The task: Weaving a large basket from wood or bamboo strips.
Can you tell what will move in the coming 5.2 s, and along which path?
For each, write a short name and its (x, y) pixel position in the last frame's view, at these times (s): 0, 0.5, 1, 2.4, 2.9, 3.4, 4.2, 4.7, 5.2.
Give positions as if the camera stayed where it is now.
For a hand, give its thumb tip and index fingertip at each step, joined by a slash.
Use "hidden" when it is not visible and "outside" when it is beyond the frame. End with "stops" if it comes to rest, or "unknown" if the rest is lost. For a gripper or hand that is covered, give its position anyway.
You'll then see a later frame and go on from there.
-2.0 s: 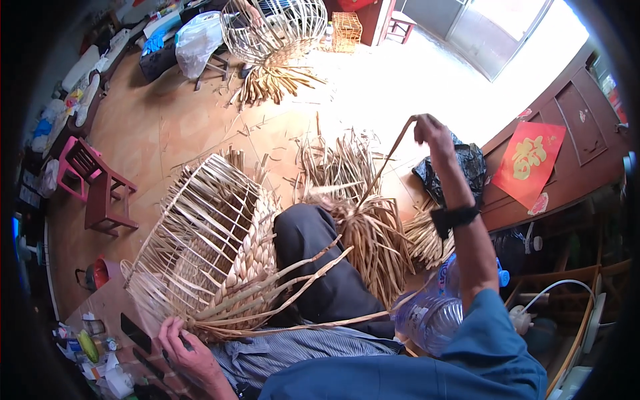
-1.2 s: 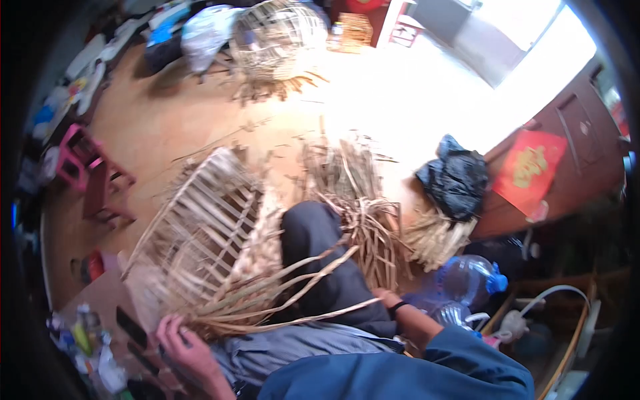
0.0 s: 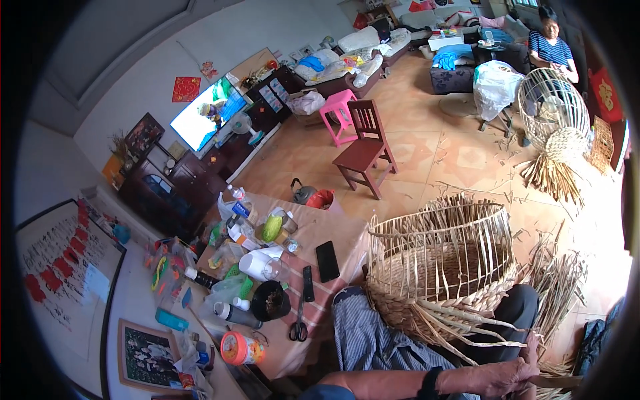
tied bundle of dried reeds: (552, 380) (556, 385) (554, 355) (548, 292) (558, 303) (555, 292) (557, 301) (547, 300) (543, 306)
left hand: (524, 391)/(526, 388) (521, 399)/outside (501, 374)/(488, 381) (538, 301)/(541, 297) (550, 291)/(553, 285) (562, 308)/(556, 292) (551, 300)/(545, 300) (556, 298)/(541, 311) (545, 296)/(533, 314)
right hand: (519, 349)/(521, 349) (534, 332)/(538, 328) (591, 327)/(588, 323) (580, 266)/(577, 259) (571, 316)/(575, 297) (534, 342)/(551, 323) (560, 319)/(558, 313) (536, 336)/(554, 321) (537, 342)/(551, 322)

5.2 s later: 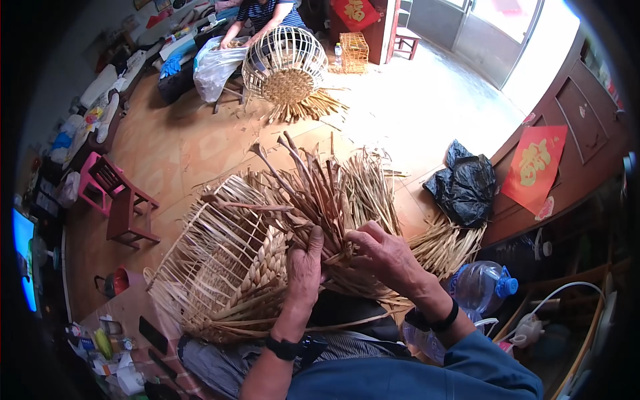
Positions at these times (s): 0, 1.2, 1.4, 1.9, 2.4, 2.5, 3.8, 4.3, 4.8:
tied bundle of dried reeds: (326, 232) (347, 230) (347, 231) (351, 228) (354, 230) (355, 230) (364, 231) (347, 227) (421, 202)
left hand: (316, 226)/(326, 244) (352, 235)/(345, 223) (348, 234)/(339, 221) (352, 235)/(342, 221) (360, 241)/(354, 225) (362, 240)/(353, 225) (355, 241)/(354, 239) (363, 234)/(352, 224) (294, 254)/(303, 255)
right hand: (357, 260)/(349, 237) (386, 222)/(382, 217) (381, 259)/(394, 257) (385, 242)/(388, 235) (393, 270)/(397, 265) (393, 269)/(394, 265) (366, 287)/(357, 257) (348, 268)/(368, 228) (422, 211)/(409, 179)

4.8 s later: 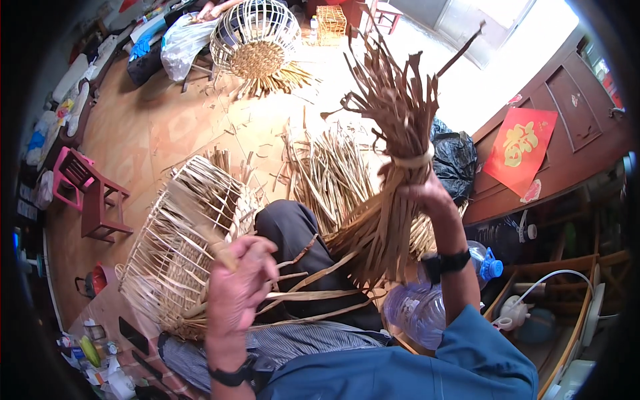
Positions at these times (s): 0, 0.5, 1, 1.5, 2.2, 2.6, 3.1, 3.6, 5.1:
tied bundle of dried reeds: (402, 180) (331, 181) stops
large half-woven basket: (190, 245) (190, 245) (190, 245) (190, 245) (190, 245) (194, 248) (202, 247) stops
long pale reed strip: (240, 270) (260, 332) (259, 340) (250, 352) (253, 337) (210, 305) (216, 301) (209, 290) (223, 293)
left hand: (259, 245)/(269, 246) (210, 308)/(227, 311) (215, 324)/(236, 332) (236, 343)/(252, 338) (253, 335)/(255, 334) (191, 320)/(186, 309) (195, 304)/(193, 300) (193, 302)/(191, 295) (193, 303)/(186, 296)
right hand: (404, 191)/(389, 154) (353, 236)/(358, 216) (340, 245)/(344, 246) (365, 231)/(368, 237) (210, 355)/(205, 350) (205, 317)/(186, 307) (211, 306)/(209, 299) (200, 310)/(193, 292) (187, 306)/(198, 298)

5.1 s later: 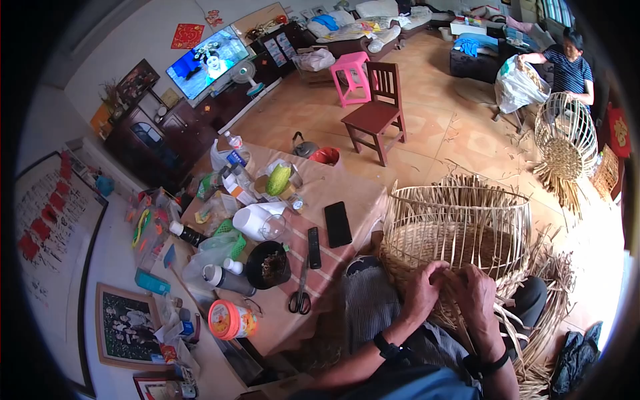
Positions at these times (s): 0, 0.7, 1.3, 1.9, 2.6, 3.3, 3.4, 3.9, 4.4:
long pale reed strip: (478, 296) (475, 291) (494, 286) (486, 299) (488, 293) (491, 293) stops
right hand: (450, 275)/(460, 279) (454, 286)/(463, 282) (464, 293)/(466, 285) (465, 298)/(468, 296) (465, 318)/(476, 300) (451, 312)/(461, 299) (457, 309)/(463, 296) (449, 305)/(453, 301) (431, 307)/(432, 303)

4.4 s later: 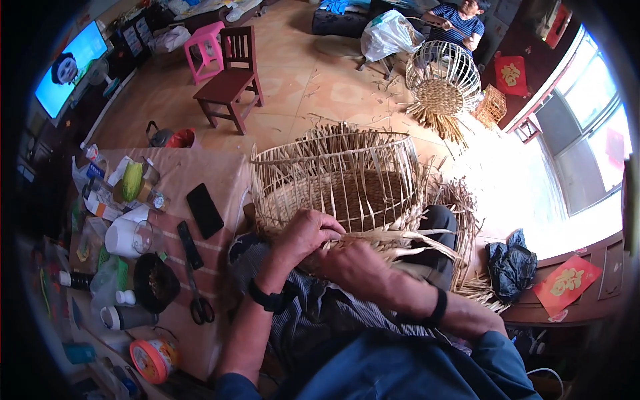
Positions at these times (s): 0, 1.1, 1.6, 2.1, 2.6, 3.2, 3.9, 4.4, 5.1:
left hand: (336, 236)/(342, 229) (335, 258)/(340, 230) (342, 254)/(337, 233) (340, 238)/(339, 216) (340, 235)/(342, 216) (348, 234)/(344, 223) (341, 233)/(338, 224) (338, 230)/(338, 230) (337, 238)/(342, 230)
right hand: (336, 269)/(334, 264) (365, 236)/(370, 236) (371, 238)/(365, 219) (354, 236)/(351, 226) (357, 233)/(358, 230) (373, 230)/(373, 222) (348, 230)/(348, 228) (360, 264)/(359, 253) (357, 249)/(358, 237)

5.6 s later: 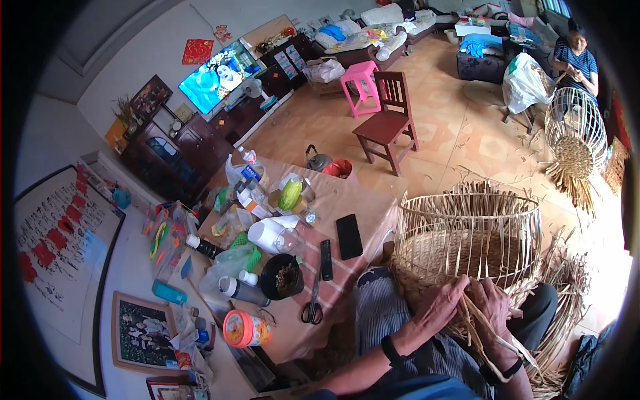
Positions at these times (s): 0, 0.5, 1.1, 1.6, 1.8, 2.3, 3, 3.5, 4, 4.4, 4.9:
left hand: (460, 296)/(464, 283) (460, 290)/(462, 288) (460, 288)/(461, 276) (467, 298)/(476, 271) (462, 296)/(476, 274) (456, 289)/(463, 280) (461, 290)/(458, 282) (461, 283)/(457, 280) (463, 281)/(462, 279) (456, 277)/(455, 277) (460, 282)/(457, 283)
right hand: (464, 300)/(473, 282) (464, 306)/(472, 283) (464, 301)/(471, 289) (465, 302)/(472, 286) (471, 295)/(478, 288) (462, 293)/(477, 290) (486, 302)/(490, 297) (476, 292)/(490, 280) (476, 303)/(485, 297) (490, 304)/(493, 304) (502, 306)/(508, 301)

